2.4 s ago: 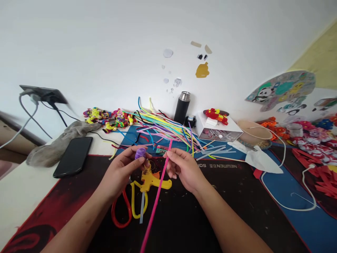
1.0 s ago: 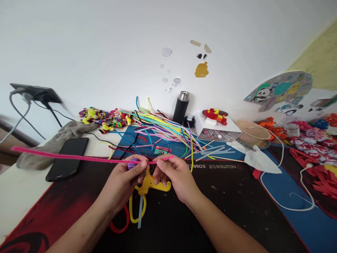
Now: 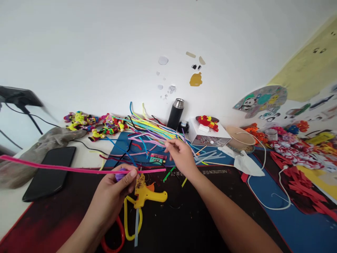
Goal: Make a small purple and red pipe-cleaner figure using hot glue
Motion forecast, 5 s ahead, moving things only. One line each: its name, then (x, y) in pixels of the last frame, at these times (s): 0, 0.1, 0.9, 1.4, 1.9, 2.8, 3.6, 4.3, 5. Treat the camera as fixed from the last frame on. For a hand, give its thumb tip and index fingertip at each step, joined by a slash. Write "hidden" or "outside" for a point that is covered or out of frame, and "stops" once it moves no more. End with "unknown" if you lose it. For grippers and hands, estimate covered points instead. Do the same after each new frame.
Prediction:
pink pipe cleaner: (84, 171) (88, 169) (97, 170) (94, 171) (97, 172) (100, 175) (98, 173) (95, 177) (106, 172)
purple pipe-cleaner coil: (121, 174) (123, 176) (127, 178) (127, 179) (127, 180) (130, 183) (130, 181) (131, 183) (128, 180)
bunch of multicolored pipe cleaners: (155, 132) (155, 130) (151, 131) (156, 124) (155, 124) (147, 128) (147, 136) (151, 129) (147, 135)
left hand: (138, 166)/(135, 174) (140, 170)/(137, 177) (143, 173)/(141, 184) (144, 175)/(141, 184) (144, 175)/(142, 187) (147, 183)/(144, 193) (148, 179)/(145, 191) (149, 182)/(145, 194) (145, 176)/(143, 186)
right hand: (165, 142)/(164, 145) (164, 138)/(164, 137) (160, 136)/(161, 133) (164, 124)/(167, 127) (164, 125)/(167, 128) (161, 133)/(162, 128) (160, 137)/(160, 133) (165, 130)/(165, 129) (162, 140)/(163, 139)

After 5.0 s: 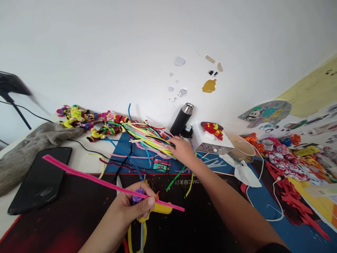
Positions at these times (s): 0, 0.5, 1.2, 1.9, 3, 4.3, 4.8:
pink pipe cleaner: (113, 187) (115, 187) (110, 190) (111, 188) (113, 188) (79, 190) (83, 189)
purple pipe-cleaner coil: (138, 196) (141, 197) (141, 200) (142, 199) (141, 200) (127, 188) (129, 189)
bunch of multicolored pipe cleaners: (152, 139) (153, 139) (153, 139) (154, 138) (153, 138) (164, 147) (164, 147)
left hand: (158, 194)/(152, 201) (160, 197)/(154, 205) (161, 199)/(154, 207) (162, 198)/(154, 207) (162, 200)/(155, 207) (149, 183)/(140, 182) (150, 185)/(142, 184)
right hand: (167, 145)/(167, 143) (160, 161)/(159, 156) (166, 150)/(164, 143) (161, 149)/(162, 144) (168, 143)/(167, 137) (167, 173)/(164, 173) (171, 173)/(166, 172)

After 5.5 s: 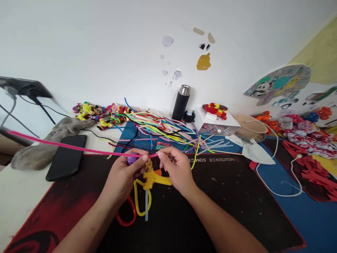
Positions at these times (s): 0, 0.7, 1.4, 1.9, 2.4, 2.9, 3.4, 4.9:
pink pipe cleaner: (85, 150) (73, 160) (81, 155) (86, 151) (97, 148) (102, 145) (101, 144) (126, 145)
purple pipe-cleaner coil: (132, 159) (134, 160) (135, 160) (138, 162) (139, 163) (140, 164) (140, 164) (102, 148)
left hand: (150, 154)/(145, 156) (153, 156)/(146, 160) (154, 157)/(147, 160) (158, 159)/(150, 164) (158, 159)/(151, 164) (161, 163)/(154, 167) (160, 162)/(155, 166) (119, 141)/(115, 143)
right hand: (157, 152)/(157, 156) (158, 158)/(158, 159) (159, 157)/(160, 160) (162, 155)/(161, 158) (162, 154)/(162, 159) (162, 155)/(162, 159) (162, 155)/(160, 160) (170, 147)/(169, 152)

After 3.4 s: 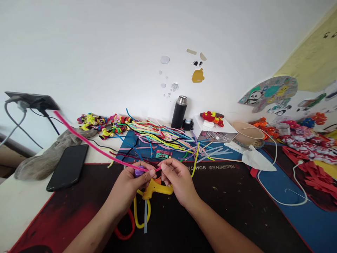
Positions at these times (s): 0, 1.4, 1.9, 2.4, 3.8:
pink pipe cleaner: (103, 153) (126, 153) (143, 154) (134, 182) hidden
purple pipe-cleaner coil: (140, 171) (104, 157) (101, 157) (122, 165) hidden
left hand: (159, 169)/(154, 174) (120, 149)/(116, 152) (121, 147)/(115, 149) (138, 158)/(134, 158) unknown
right hand: (160, 162)/(160, 168) (169, 154)/(168, 160) (165, 161)/(163, 165) (151, 184)/(151, 191) (161, 164)/(161, 168)

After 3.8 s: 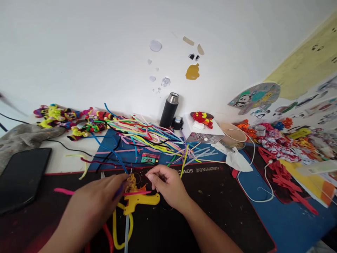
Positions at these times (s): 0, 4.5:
bunch of multicolored pipe cleaners: (149, 136) (141, 136)
right hand: (146, 175)/(146, 178) (148, 149)/(140, 147)

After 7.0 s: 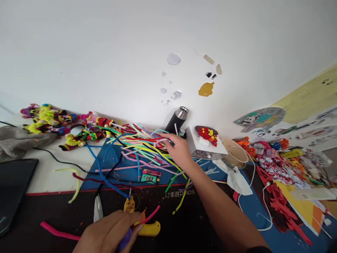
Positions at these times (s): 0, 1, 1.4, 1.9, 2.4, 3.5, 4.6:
purple pipe-cleaner coil: hidden hidden (60, 232) (68, 227) (70, 225) (68, 228) (65, 227)
bunch of multicolored pipe cleaners: (150, 146) (144, 148) (144, 149) (145, 153) stops
red pipe cleaner: hidden hidden (147, 148) (149, 144) (155, 144) (160, 142) (164, 141)
right hand: (166, 140)/(159, 135) (157, 155)/(156, 152) (157, 152)/(156, 154) (159, 150)/(159, 152) (167, 143)/(168, 146) (175, 145)/(177, 149) (183, 141)/(186, 149)

